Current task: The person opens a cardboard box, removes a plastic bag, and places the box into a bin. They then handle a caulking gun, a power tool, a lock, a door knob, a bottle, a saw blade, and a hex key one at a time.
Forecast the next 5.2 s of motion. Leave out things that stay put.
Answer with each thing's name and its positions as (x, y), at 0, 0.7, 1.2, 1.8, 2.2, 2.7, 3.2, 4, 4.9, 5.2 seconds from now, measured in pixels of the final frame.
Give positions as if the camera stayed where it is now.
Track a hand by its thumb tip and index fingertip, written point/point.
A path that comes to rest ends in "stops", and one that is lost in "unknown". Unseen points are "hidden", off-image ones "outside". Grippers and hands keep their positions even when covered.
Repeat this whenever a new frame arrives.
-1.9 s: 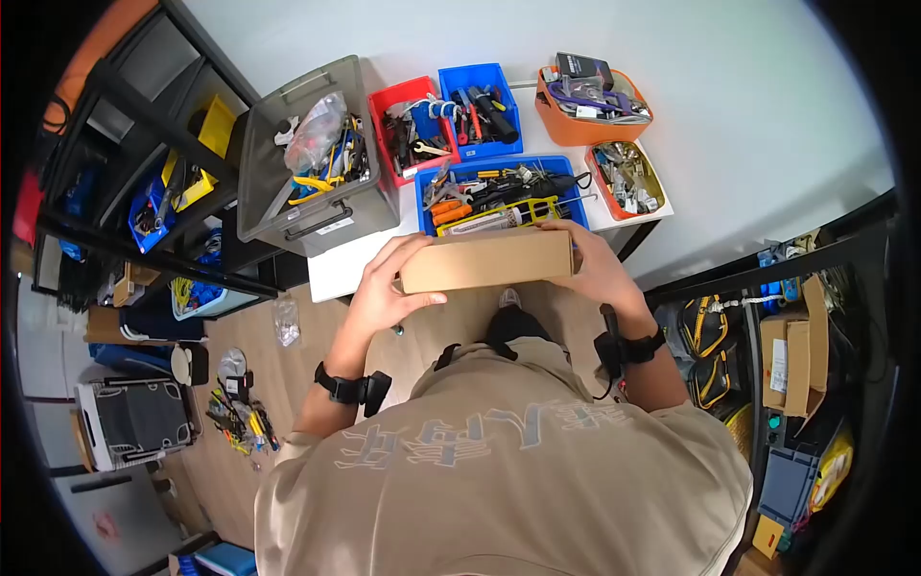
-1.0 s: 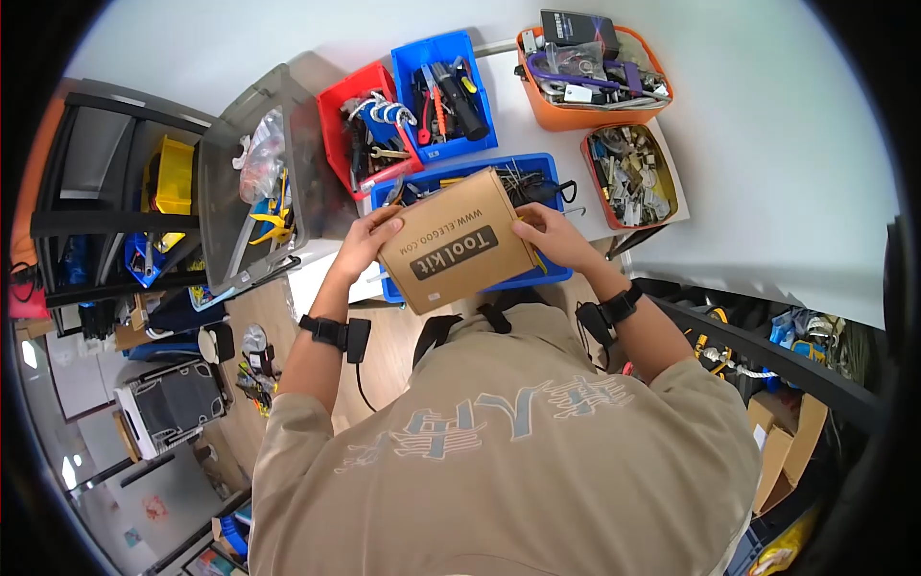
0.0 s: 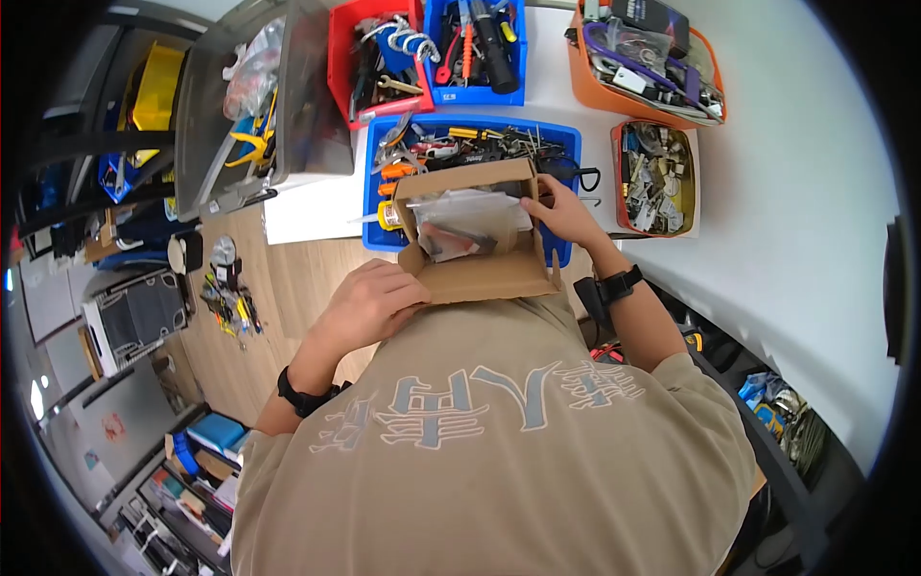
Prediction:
cardboard Toolkit box: (472, 230) (484, 199) (477, 210) (485, 208) (488, 206) (489, 211) (481, 215) (252, 110) (199, 111) (214, 133)
left hand: (417, 308)/(421, 300) (409, 231)/(400, 187) (421, 232)/(411, 185) (410, 204)/(417, 170) (422, 186)/(426, 168) (424, 180)/(428, 173) (432, 215)/(424, 180) (210, 179)/(197, 174) (209, 181)/(209, 170) (208, 186)/(207, 182)
right hand: (520, 205)/(525, 182) (563, 212)/(564, 173) (550, 224)/(557, 185) (551, 183)/(551, 163) (556, 166)/(556, 165) (537, 171)/(539, 172) (528, 214)/(535, 177) (201, 110)/(236, 48) (152, 99)/(182, 84) (181, 138)/(191, 96)

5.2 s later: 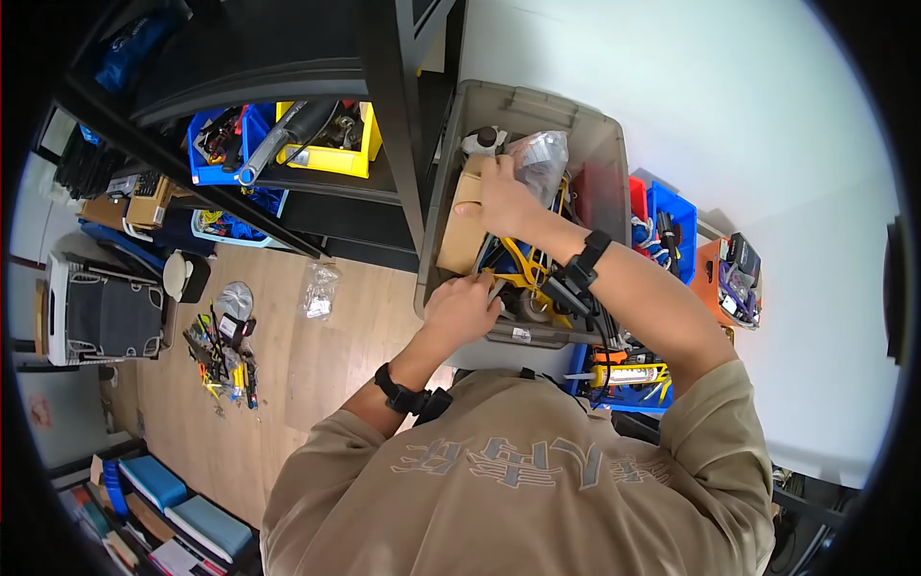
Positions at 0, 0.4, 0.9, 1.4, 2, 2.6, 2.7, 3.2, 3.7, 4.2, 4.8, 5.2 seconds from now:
blue power tool with white cord: (643, 240) (643, 240) (643, 240) (628, 235) (701, 238) (672, 236) (671, 239) (668, 250) stops
yellow caulking gun: (630, 374) (630, 374) (630, 374) (630, 374) (630, 374) (630, 374) (630, 374) (646, 374) (642, 383) (732, 399) (727, 344) (565, 232)
left hand: (495, 299)/(485, 289) (500, 292)/(484, 269) (503, 285)/(485, 262) (496, 278)/(482, 269) (484, 273)/(474, 270) (479, 271)/(466, 269) (479, 272)/(466, 271) (485, 266)/(470, 266) (500, 277)/(485, 274) (572, 333)/(565, 313) (644, 371)/(658, 331) (516, 302)/(516, 259)
right hand: (457, 204)/(492, 162) (479, 228)/(468, 194) (636, 203)/(638, 181) (634, 255)/(648, 235) (700, 269)/(714, 252) (667, 254)/(679, 245) (663, 259)/(676, 249) (664, 372)/(665, 351) (670, 383)/(670, 374) (758, 393)/(762, 394) (761, 344)/(769, 347) (720, 327)/(729, 322)

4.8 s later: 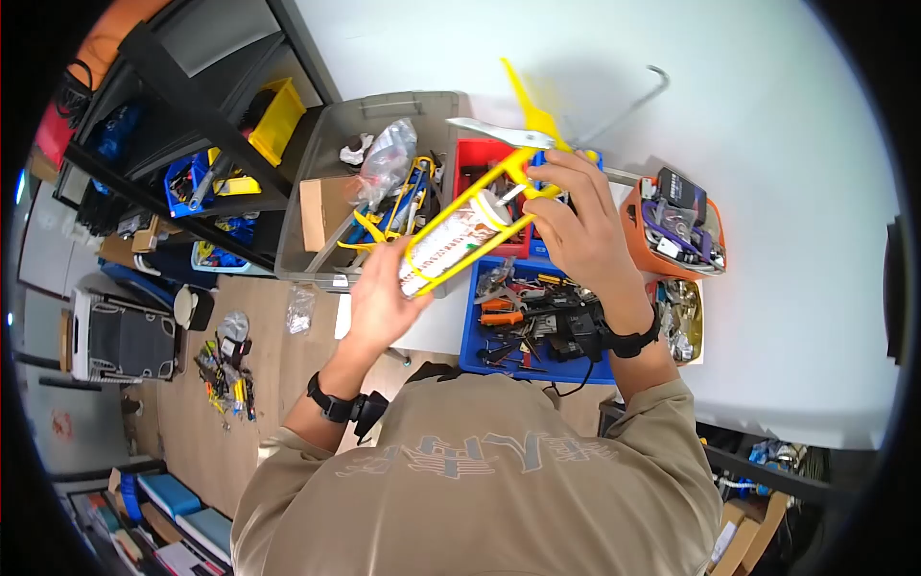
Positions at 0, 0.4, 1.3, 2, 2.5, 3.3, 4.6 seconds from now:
yellow caulking gun: (472, 226) (368, 191) (380, 189) (390, 198) (383, 195) (381, 206) (381, 206)
door lock hardware in plastic bag: (497, 279) (497, 279) (497, 279) (497, 279) (498, 280) (547, 276) (715, 223)
left hand: (424, 290)/(405, 239) (337, 254)/(319, 218) (351, 238)/(333, 215) (363, 242)/(358, 218) (362, 239)/(355, 215) (514, 294)/(507, 229) (517, 331)/(509, 323)
right hand: (539, 214)/(542, 211) (527, 229)/(530, 217) (492, 234)/(494, 225) (476, 231)/(478, 218) (503, 287)/(509, 269) (587, 268)/(590, 258) (718, 230)/(726, 222)

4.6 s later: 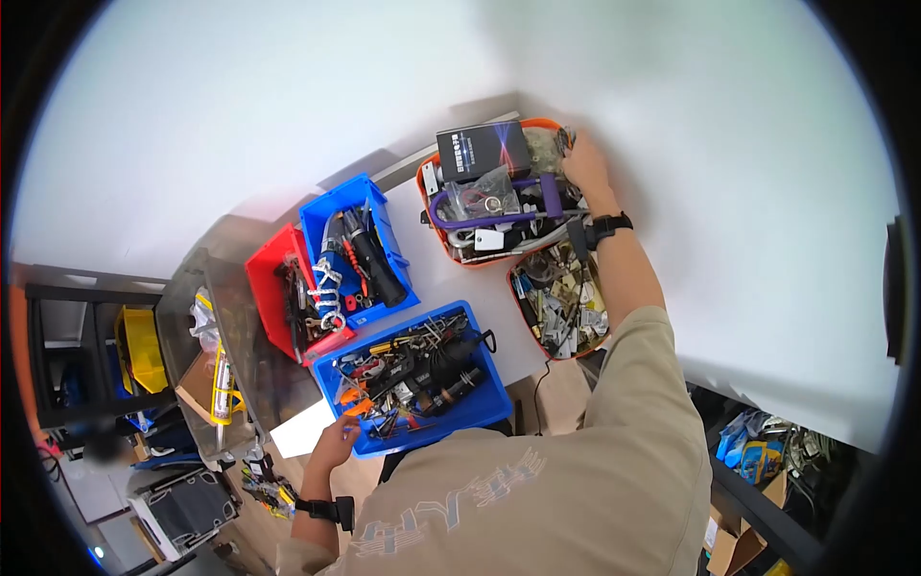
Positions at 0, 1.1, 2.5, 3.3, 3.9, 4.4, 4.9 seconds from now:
black rivet gun with orange handles: (377, 390) (377, 390) (381, 391) (361, 420) (367, 420) (356, 425) (374, 402)
left hand: (359, 430)/(355, 421) (372, 422)/(367, 415) (357, 418)/(354, 406) (360, 437)/(356, 400) (324, 457)/(314, 421) (339, 422)/(319, 426) (307, 400)/(339, 413)
right hand: (567, 155)/(574, 135) (572, 161)/(588, 166) (412, 381)/(395, 372) (339, 428)/(352, 421) (401, 391)/(405, 393) (391, 416)/(395, 396) (415, 402)/(426, 383)

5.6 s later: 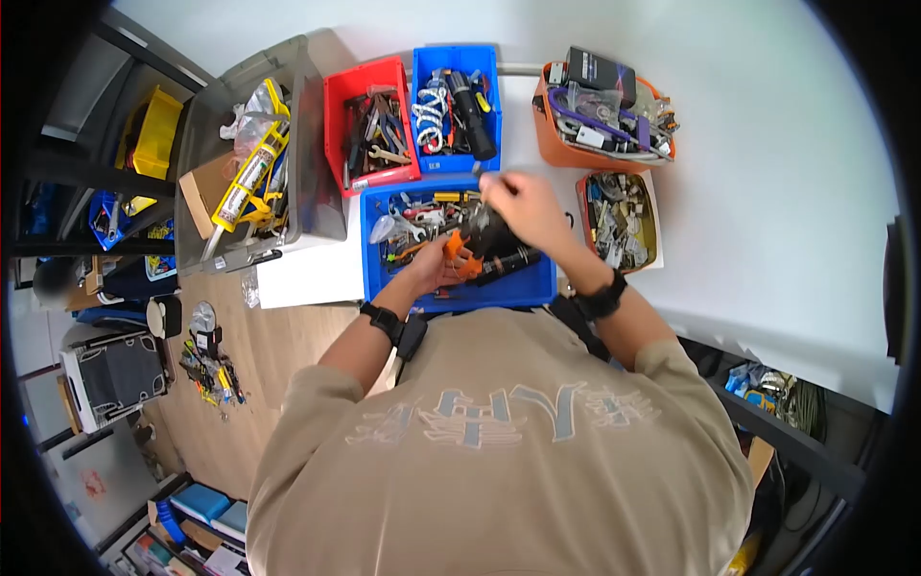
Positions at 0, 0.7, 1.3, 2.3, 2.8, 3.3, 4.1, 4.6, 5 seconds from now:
black rivet gun with orange handles: (476, 238) (491, 212) (459, 201) (446, 192) (405, 218) (381, 215) (480, 116) (493, 131) (483, 152)
left hand: (446, 240)/(469, 258) (447, 256)/(444, 222) (423, 252)/(419, 240) (394, 272)/(409, 251) (312, 187)/(352, 170) (247, 283)/(307, 218) (362, 215)/(340, 214) (395, 193)/(370, 201) (407, 263)/(392, 247)
right hand: (482, 184)/(493, 198) (562, 181)/(512, 184) (474, 180)/(455, 195) (473, 171)/(471, 191) (442, 212)/(428, 223) (449, 214)/(437, 217) (527, 151)/(529, 81) (490, 167)/(470, 83) (497, 115)/(477, 95)

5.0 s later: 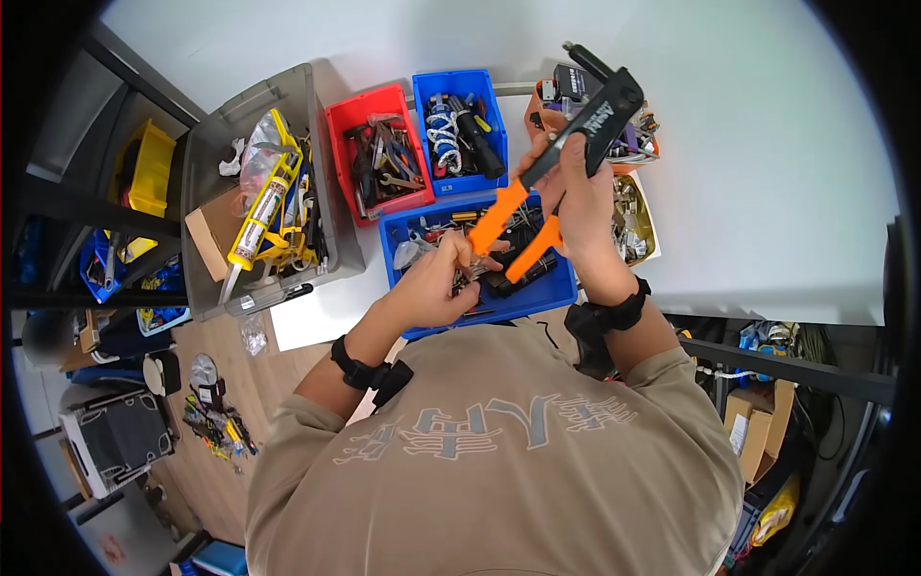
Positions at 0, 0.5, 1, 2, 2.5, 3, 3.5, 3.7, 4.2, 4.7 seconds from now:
black rivet gun with orange handles: (554, 166) (521, 179) (504, 183) (490, 156) (481, 112) (487, 131) stops
silver metal lock body: (474, 261) (474, 261) (474, 261) (474, 261) (474, 261) (474, 261) (474, 261) (474, 261) (469, 260) (442, 252)
left hand: (475, 274)/(463, 260) (456, 281)/(446, 217) (444, 279)/(427, 220) (499, 216)/(476, 207) (452, 288)/(439, 258) (453, 279)/(440, 245) (445, 270)/(442, 265) (440, 279)/(434, 270) (426, 278)/(421, 277) (400, 242)/(410, 227)
right hand: (576, 134)/(541, 116) (535, 128)/(507, 147) (511, 138)/(491, 147) (478, 171)/(484, 152) (481, 138)/(485, 124) (528, 189)/(520, 166) (553, 233)/(546, 209) (546, 231)/(539, 208) (523, 243)/(517, 218) (464, 247)/(463, 228)

